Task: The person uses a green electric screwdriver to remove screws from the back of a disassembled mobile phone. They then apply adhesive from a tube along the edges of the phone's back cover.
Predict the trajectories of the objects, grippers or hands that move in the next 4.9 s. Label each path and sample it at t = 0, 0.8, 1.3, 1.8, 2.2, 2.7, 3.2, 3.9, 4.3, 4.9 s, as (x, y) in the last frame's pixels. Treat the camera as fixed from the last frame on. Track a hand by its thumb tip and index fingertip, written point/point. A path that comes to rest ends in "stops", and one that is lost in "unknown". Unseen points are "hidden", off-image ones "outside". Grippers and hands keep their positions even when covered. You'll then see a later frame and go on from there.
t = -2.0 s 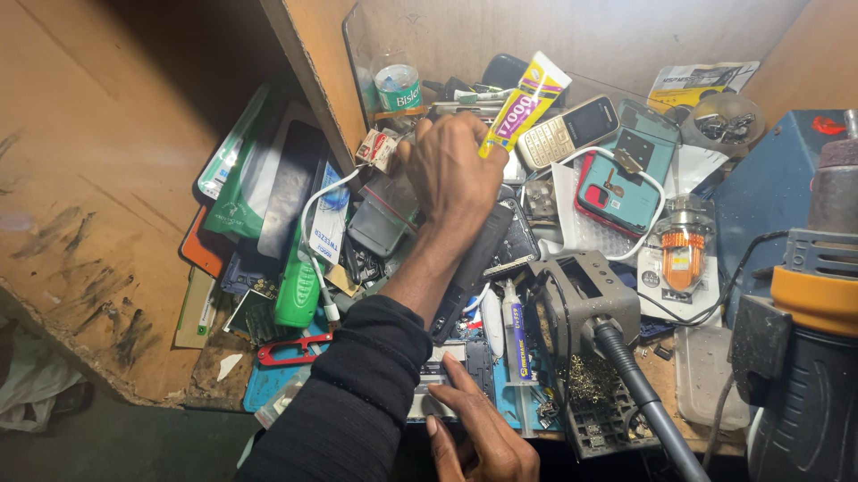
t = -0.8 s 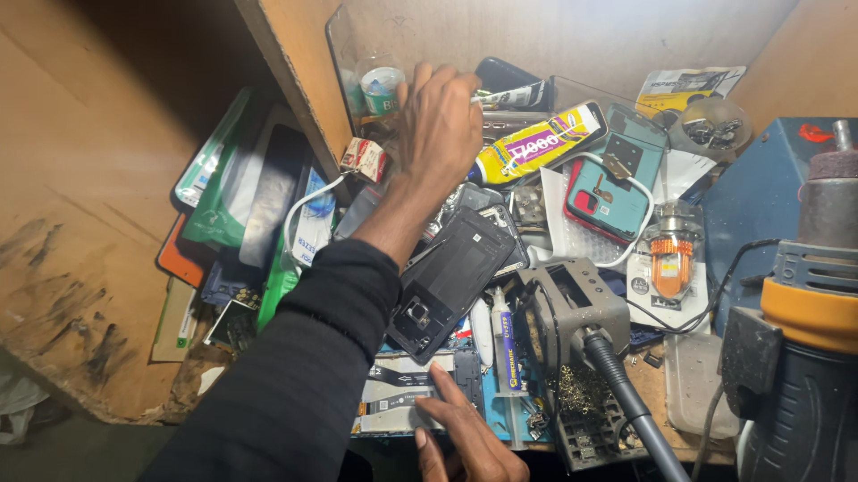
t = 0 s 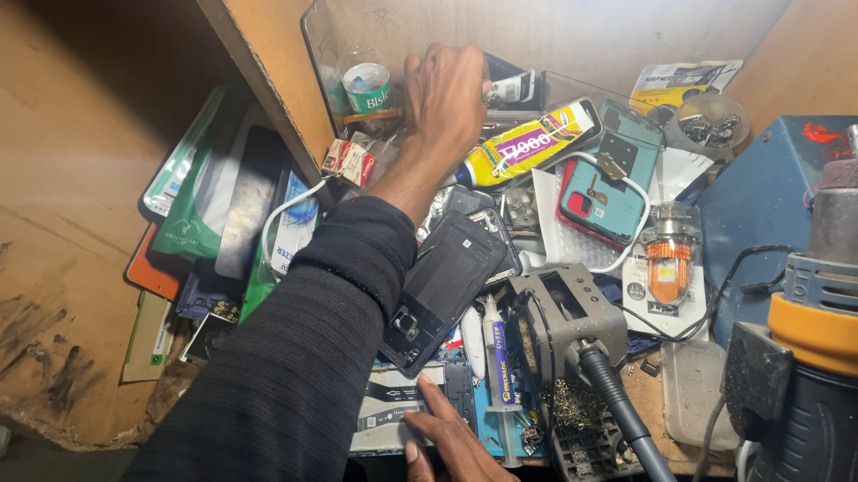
black G-21 glue tube: (501, 91) (393, 277) (376, 466) outside outside outside outside outside outside outside
small black glue cap: hidden (303, 185) (320, 315) (357, 379) (346, 415) outside hidden hidden hidden hidden
left hand: (483, 82)/(478, 82) (364, 282)/(374, 267) (370, 461)/(364, 443) (345, 451)/(346, 384) (319, 471)/(357, 416) outside outside outside outside outside
right hand: (416, 433)/(414, 412) (427, 449)/(421, 415) (441, 455)/(404, 400) outside/(403, 452) outside/(422, 473) (479, 478)/outside outside outside outside outside

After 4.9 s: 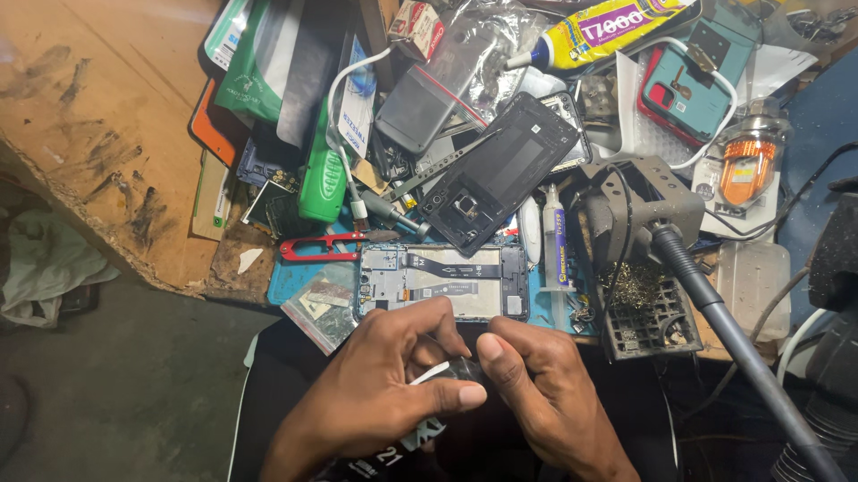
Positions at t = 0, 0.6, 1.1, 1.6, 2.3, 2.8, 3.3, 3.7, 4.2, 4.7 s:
black G-21 glue tube: (416, 431) (397, 432) (457, 384) (404, 438) (400, 440) (420, 383) (463, 383) (476, 388) (455, 359) (455, 376)
small black glue cap: hidden hidden hidden (479, 374) (501, 366) (516, 329) (490, 313) (482, 317) (351, 286) (246, 261)
left hand: (480, 396)/(444, 367) (448, 365)/(452, 360) (494, 405)/(473, 352) (462, 401)/(445, 361) (452, 407)/(441, 358) (399, 326)/(401, 288) (458, 367)/(457, 331) (482, 376)/(480, 330) (438, 335)/(438, 300) (251, 264)/(233, 255)
right hand: (486, 339)/(501, 385) (502, 354)/(503, 394) (494, 329)/(474, 371) (483, 371)/(477, 376) (513, 351)/(502, 342) (529, 327)/(508, 320) (503, 330)/(506, 320) (499, 330)/(496, 323) (465, 350)/(475, 309) (464, 359)/(464, 331)

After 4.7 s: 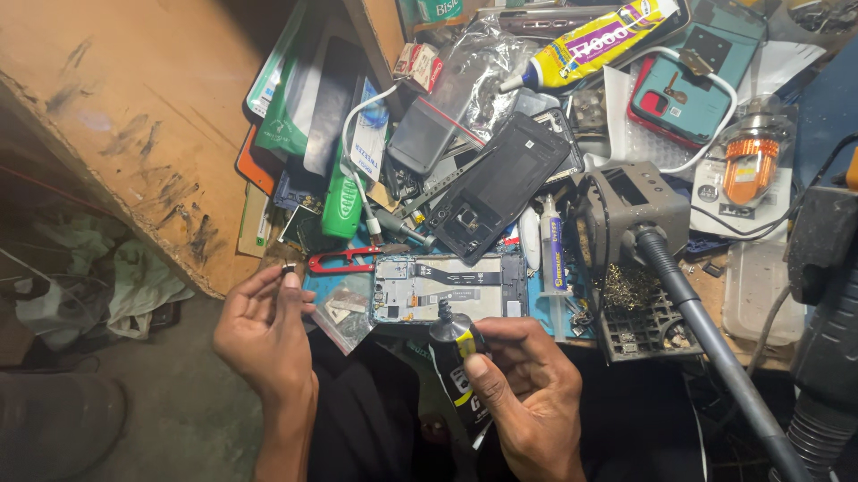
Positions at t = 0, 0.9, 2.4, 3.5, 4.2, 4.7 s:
black G-21 glue tube: (464, 375) (481, 377) (494, 376) (512, 368) (497, 371) (494, 367)
black phone back cover: (499, 187) (499, 187) (508, 183) (504, 278) (430, 255) (440, 275)
left hand: (293, 273)/(279, 265) (331, 281)/(319, 277) (506, 250)/(460, 181) (483, 353)/(408, 261) (337, 272)/(392, 234) (353, 282)/(396, 238)
right hand: (471, 359)/(473, 334) (482, 348)/(486, 323) (492, 357)/(499, 316) (508, 351)/(514, 304) (498, 339)/(497, 301) (491, 356)/(492, 318)

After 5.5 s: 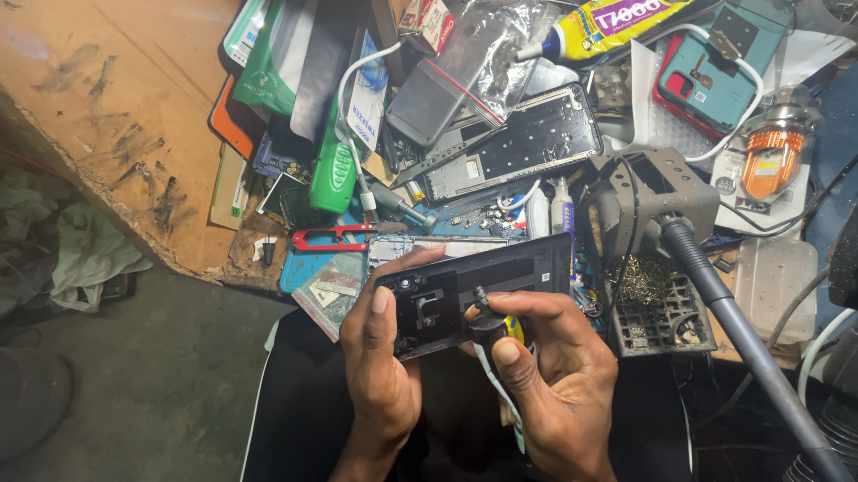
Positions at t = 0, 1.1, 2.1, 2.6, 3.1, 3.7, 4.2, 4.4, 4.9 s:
black G-21 glue tube: (501, 359) (504, 343) (499, 341) (504, 331) (524, 324) (540, 308) stops
black phone back cover: (472, 295) (471, 301) (469, 304) (459, 307) (452, 308) (436, 300) stops
left hand: (374, 289)/(433, 255) (378, 303)/(440, 268) (377, 309)/(437, 271) (360, 296)/(425, 265) (347, 297)/(416, 266) (334, 292)/(397, 260) (335, 294)/(400, 262) stops
right hand: (501, 342)/(498, 304) (490, 320)/(498, 294) (484, 322)/(497, 293) (489, 311)/(497, 287) (508, 301)/(518, 278) (526, 282)/(533, 264) (521, 287)/(530, 268) (524, 284)/(532, 268) (528, 287)/(535, 270)

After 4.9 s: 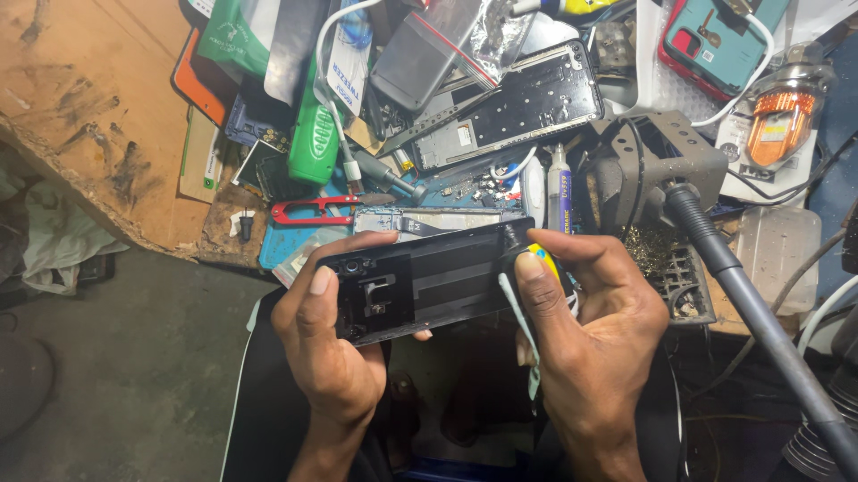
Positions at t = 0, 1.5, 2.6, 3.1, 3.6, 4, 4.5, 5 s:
black G-21 glue tube: (539, 285) (553, 290) (546, 293) (548, 294) (552, 292) (559, 281) (559, 280) (552, 287)
black phone back cover: (429, 280) (410, 274) (395, 258) (394, 254) (396, 258) (409, 268) (411, 269) (392, 254)
left hand: (317, 270)/(389, 240) (298, 274)/(366, 233) (278, 260)/(346, 224) (286, 258)/(345, 213) (292, 261)/(354, 227) (307, 270)/(372, 241) (309, 276)/(374, 243) (282, 262)/(346, 222)
right hand: (524, 261)/(531, 244) (537, 263)/(543, 250) (529, 265)/(535, 250) (531, 265)/(536, 252) (535, 265)/(540, 252) (543, 254)/(549, 235) (543, 254)/(554, 234) (533, 261)/(546, 241)

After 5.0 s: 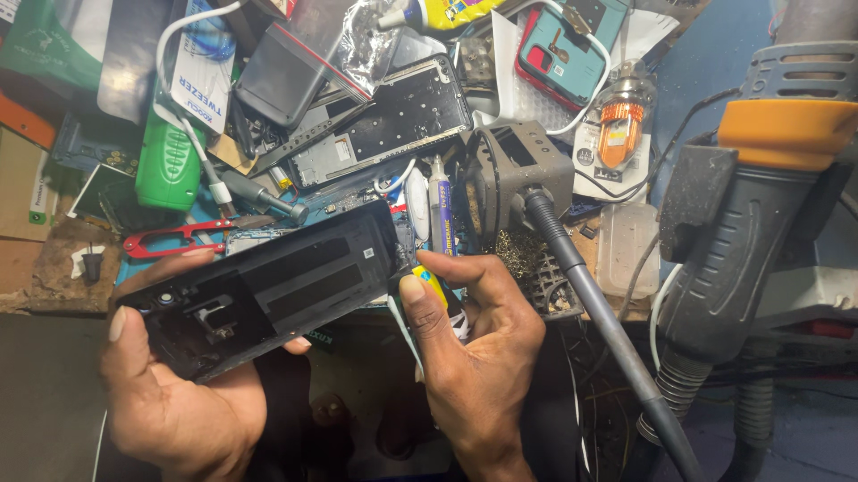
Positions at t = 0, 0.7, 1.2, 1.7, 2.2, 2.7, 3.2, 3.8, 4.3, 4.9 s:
black G-21 glue tube: (428, 307) (417, 318) (404, 326) (390, 334) (387, 337) (350, 363) (318, 391) (325, 389) (356, 363) (391, 339)
black phone back cover: (261, 291) (259, 279) (259, 276) (266, 274) (268, 274) (283, 274) (305, 267) (309, 262) (305, 270) (293, 284)
left hand: (113, 318)/(205, 261) (107, 315)/(186, 257) (112, 319)/(183, 260) (114, 319)/(190, 267) (126, 321)/(196, 270) (134, 315)/(209, 266) (165, 320)/(229, 261) (175, 317)/(239, 259) (165, 318)/(234, 258) (141, 318)/(221, 270)
right hand: (407, 283)/(419, 261) (398, 299)/(404, 283) (384, 307)/(394, 286) (369, 316)/(374, 298) (361, 318)/(369, 299) (324, 353)/(331, 323) (286, 382)/(293, 354) (293, 382)/(298, 355) (329, 351)/(334, 323) (369, 323)/(377, 302)

